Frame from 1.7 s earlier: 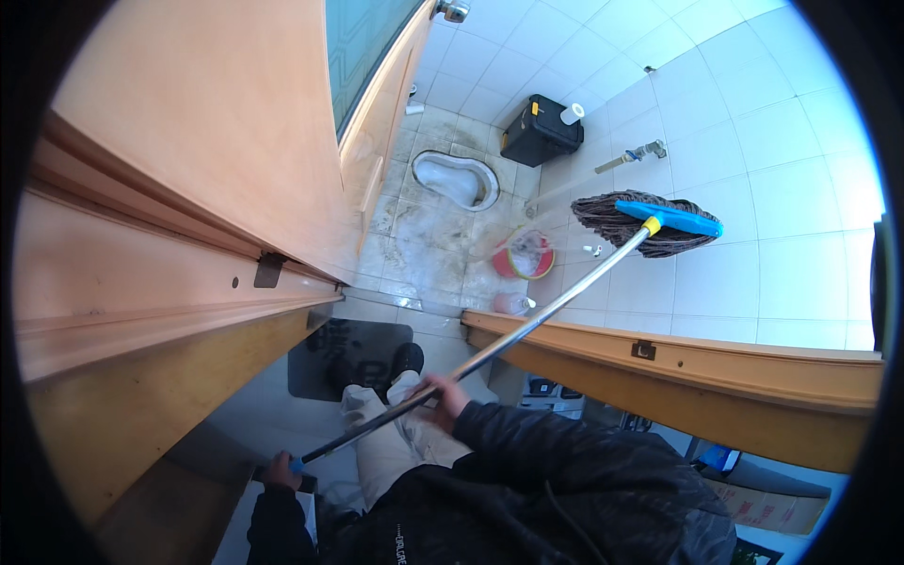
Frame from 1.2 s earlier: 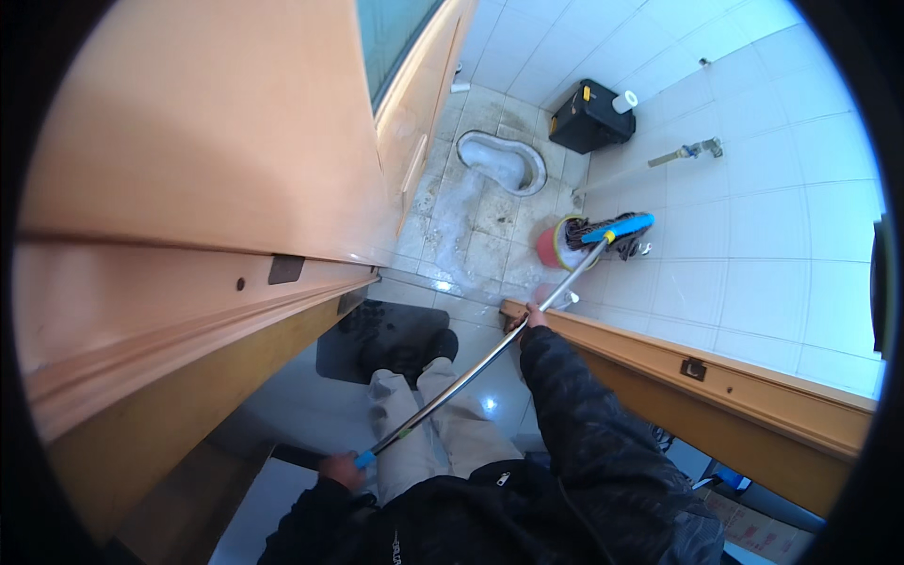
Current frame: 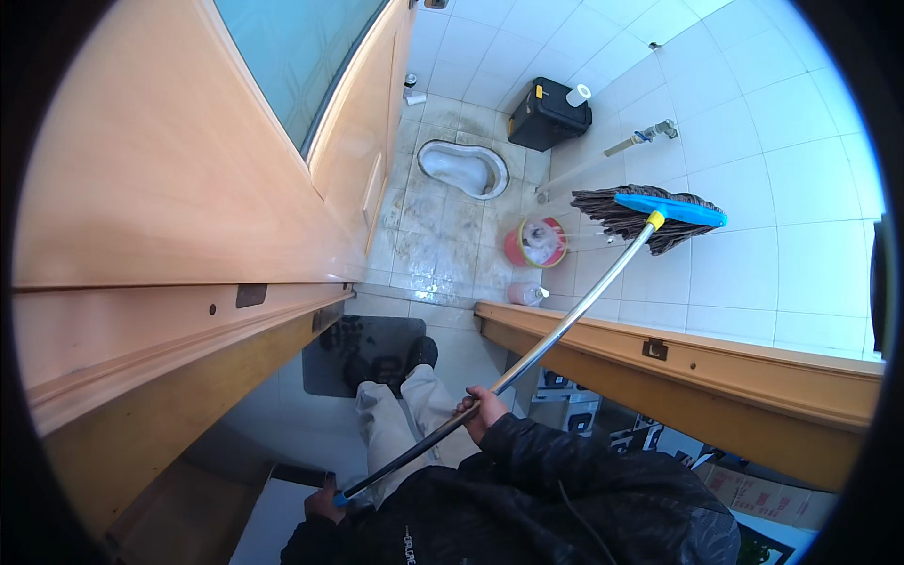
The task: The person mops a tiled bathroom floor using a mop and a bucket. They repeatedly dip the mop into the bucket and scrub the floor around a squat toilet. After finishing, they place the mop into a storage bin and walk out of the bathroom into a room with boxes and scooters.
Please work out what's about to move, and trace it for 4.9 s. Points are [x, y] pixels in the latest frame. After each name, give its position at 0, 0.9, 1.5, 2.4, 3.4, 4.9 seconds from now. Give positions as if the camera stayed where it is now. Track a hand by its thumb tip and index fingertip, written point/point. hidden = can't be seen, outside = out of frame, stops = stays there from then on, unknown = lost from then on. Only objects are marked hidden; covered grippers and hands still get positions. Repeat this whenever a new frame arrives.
string mop with blue head and metal handle: [548, 340] [482, 337] [505, 317] [481, 318] [468, 312] [506, 328]
left hand: [345, 504]/[336, 494] [383, 475]/[378, 466] [321, 486]/[321, 473] [308, 485]/[302, 473] [315, 460]/[308, 440] [325, 492]/[318, 485]
right hand: [470, 388]/[471, 395] [480, 326]/[477, 330] [449, 348]/[445, 351] [439, 330]/[435, 338] [602, 245]/[604, 259] [477, 335]/[468, 347]

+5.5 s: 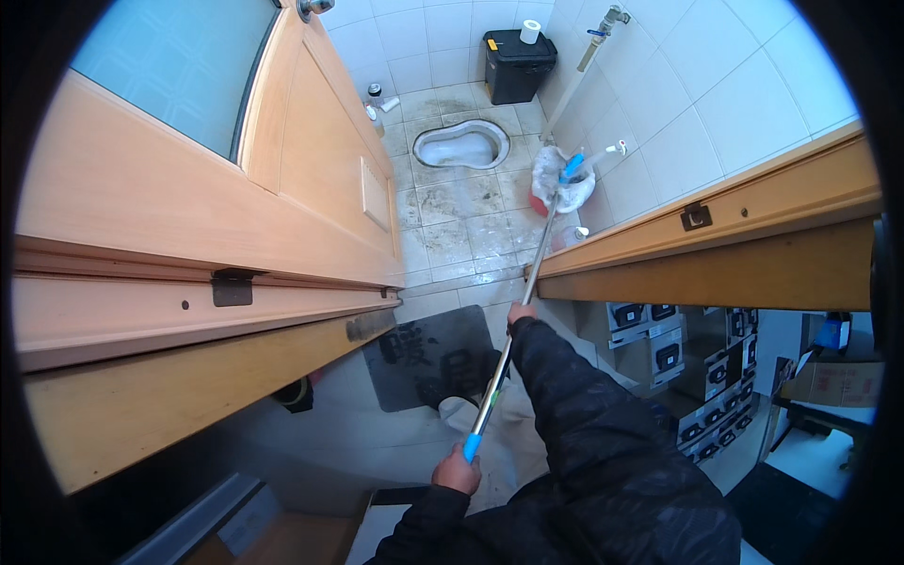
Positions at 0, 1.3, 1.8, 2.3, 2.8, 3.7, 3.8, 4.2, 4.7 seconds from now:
string mop with blue head and metal handle: [530, 287] [536, 301] [535, 305] [572, 320] [571, 323] [532, 347] [539, 347] [581, 337] [558, 333]
left hand: [473, 461]/[462, 455] [454, 497]/[447, 491] [505, 462]/[497, 452] [506, 491]/[500, 483] [492, 498]/[486, 492] [487, 488]/[484, 484] stops
right hand: [513, 301]/[513, 311] [507, 344]/[509, 353] [524, 338]/[527, 348] [531, 392]/[536, 405] [519, 406]/[524, 420] [511, 396]/[515, 405] [510, 407]/[515, 415] [517, 417]/[522, 426] [514, 405]/[519, 414]

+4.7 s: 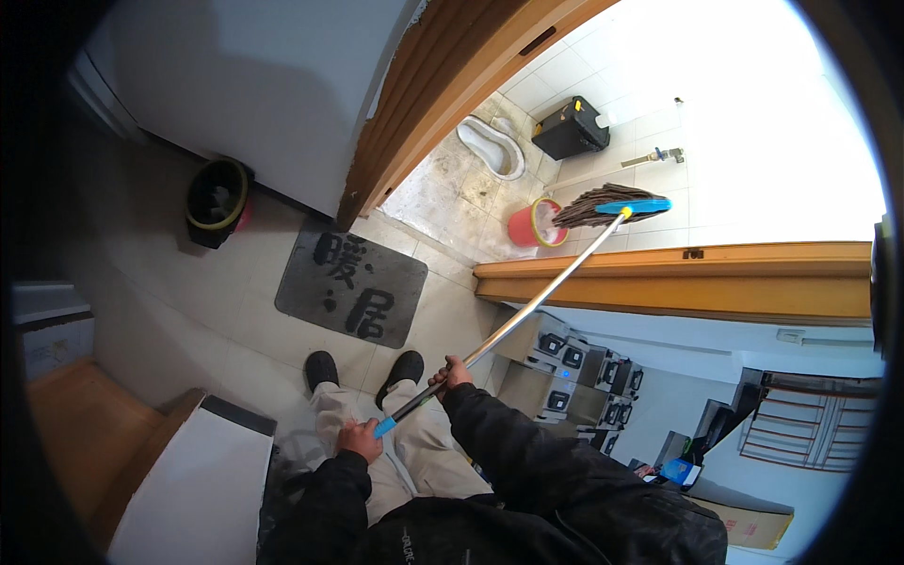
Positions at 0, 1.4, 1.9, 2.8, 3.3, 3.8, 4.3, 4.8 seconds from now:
string mop with blue head and metal handle: [533, 304] [572, 303] [571, 305] [505, 297] [543, 296] [577, 282] [542, 271] [532, 275]
left hand: [376, 436]/[374, 428] [392, 452]/[391, 443] [392, 445]/[391, 435] [431, 418]/[426, 412] [416, 456]/[413, 440] [416, 455]/[414, 440] [416, 466]/[412, 450] [417, 468]/[413, 453]
right hand: [447, 356]/[449, 367] [478, 364]/[481, 382] [479, 359]/[481, 374] [473, 322]/[476, 330] [478, 355]/[482, 366] [481, 363]/[486, 373] [463, 363]/[468, 375] [462, 362]/[467, 372]

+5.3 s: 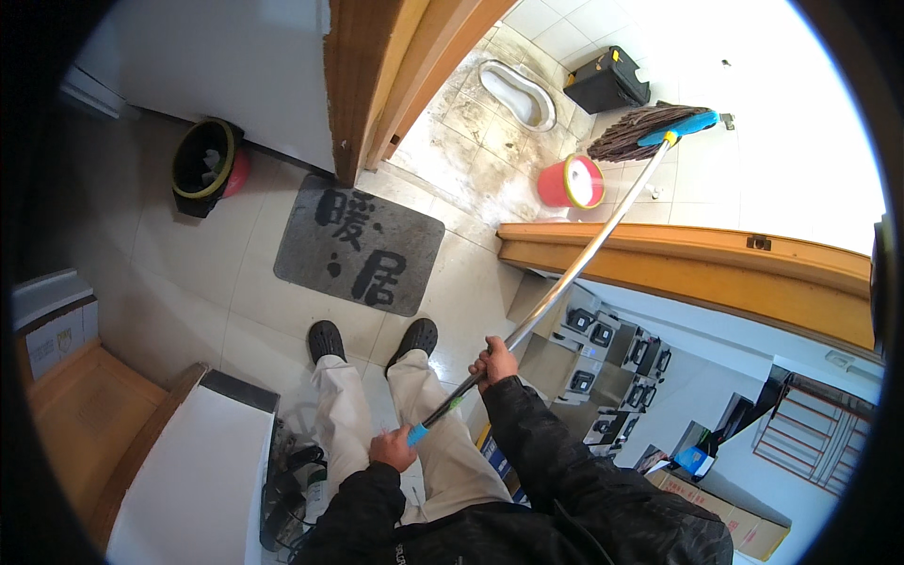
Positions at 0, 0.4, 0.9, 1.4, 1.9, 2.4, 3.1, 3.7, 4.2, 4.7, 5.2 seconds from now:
string mop with blue head and metal handle: [581, 263] [521, 267] [554, 246] [558, 246] [606, 240] [569, 247] [525, 241] [533, 242] [560, 254] [524, 243] [535, 248]
left hand: [410, 446]/[408, 429] [397, 421]/[395, 405] [449, 400]/[445, 388] [367, 412]/[366, 393] [349, 422]/[340, 421] [347, 396]/[335, 396] [369, 386]/[347, 394] [400, 391]/[386, 385] [347, 414]/[339, 406] [374, 394]/[359, 391] [410, 407]/[395, 403]
right hand: [489, 337]/[492, 350] [467, 308]/[468, 316] [525, 252]/[523, 266] [510, 268]/[505, 282] [553, 263]/[541, 278] [517, 266]/[508, 278] [485, 255]/[476, 271] [499, 256]/[492, 267] [486, 289]/[485, 300] [481, 262]/[482, 274] [492, 276]/[492, 280]

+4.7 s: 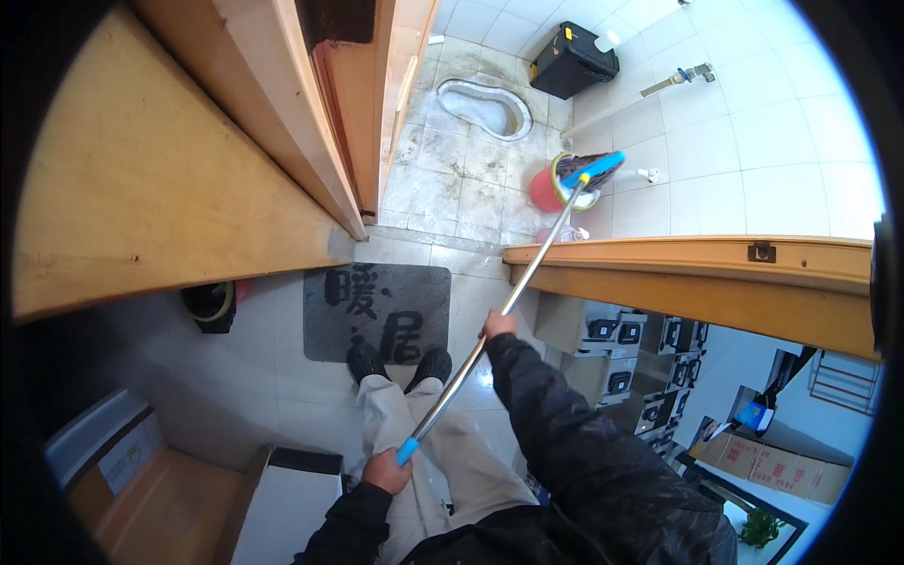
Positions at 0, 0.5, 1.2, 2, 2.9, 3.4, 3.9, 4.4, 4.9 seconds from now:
string mop with blue head and metal handle: [520, 287] [533, 286] [583, 294] [529, 286] [572, 298] [522, 301] [525, 293] stops
left hand: [410, 461]/[398, 461] [443, 467]/[431, 464] [395, 475]/[381, 472] [454, 452]/[440, 452] [402, 470]/[385, 470] [411, 469]/[398, 469] [442, 462]/[430, 459] [434, 468]/[423, 465] [425, 466]/[415, 463]
right hand: [486, 311]/[490, 320] [503, 314]/[504, 318] [497, 358]/[504, 362] [515, 296]/[510, 298] [498, 354]/[499, 360] [479, 338]/[482, 339] [494, 328]/[498, 323] [489, 331]/[487, 331] [486, 325]/[483, 333]

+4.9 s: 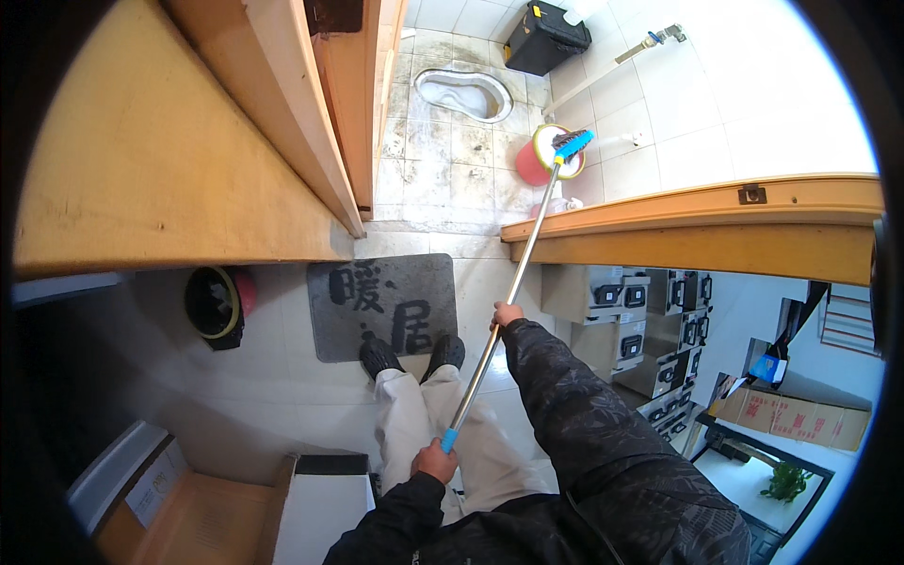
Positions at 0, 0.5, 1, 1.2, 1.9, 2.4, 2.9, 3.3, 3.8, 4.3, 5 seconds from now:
string mop with blue head and metal handle: [521, 268] [509, 259] [507, 247] [501, 234] [530, 243] [564, 239] [536, 250] [526, 254] [554, 253] [575, 247] [529, 247]
left hand: [451, 451]/[441, 449] [420, 436]/[406, 436] [400, 424]/[384, 424] [386, 404]/[368, 408] [394, 484]/[381, 489] [384, 463]/[371, 465] [422, 451]/[411, 455] [472, 438]/[457, 441] [417, 457]/[407, 459] [422, 456]/[413, 453] [479, 424]/[459, 430]
right hand: [493, 304]/[491, 312] [477, 295]/[473, 301] [468, 279]/[466, 293] [464, 262]/[468, 279] [495, 276]/[492, 288] [514, 275]/[512, 289] [513, 266]/[513, 274] [514, 253]/[511, 259] [516, 285]/[514, 294] [528, 285]/[530, 295] [518, 245]/[514, 246]

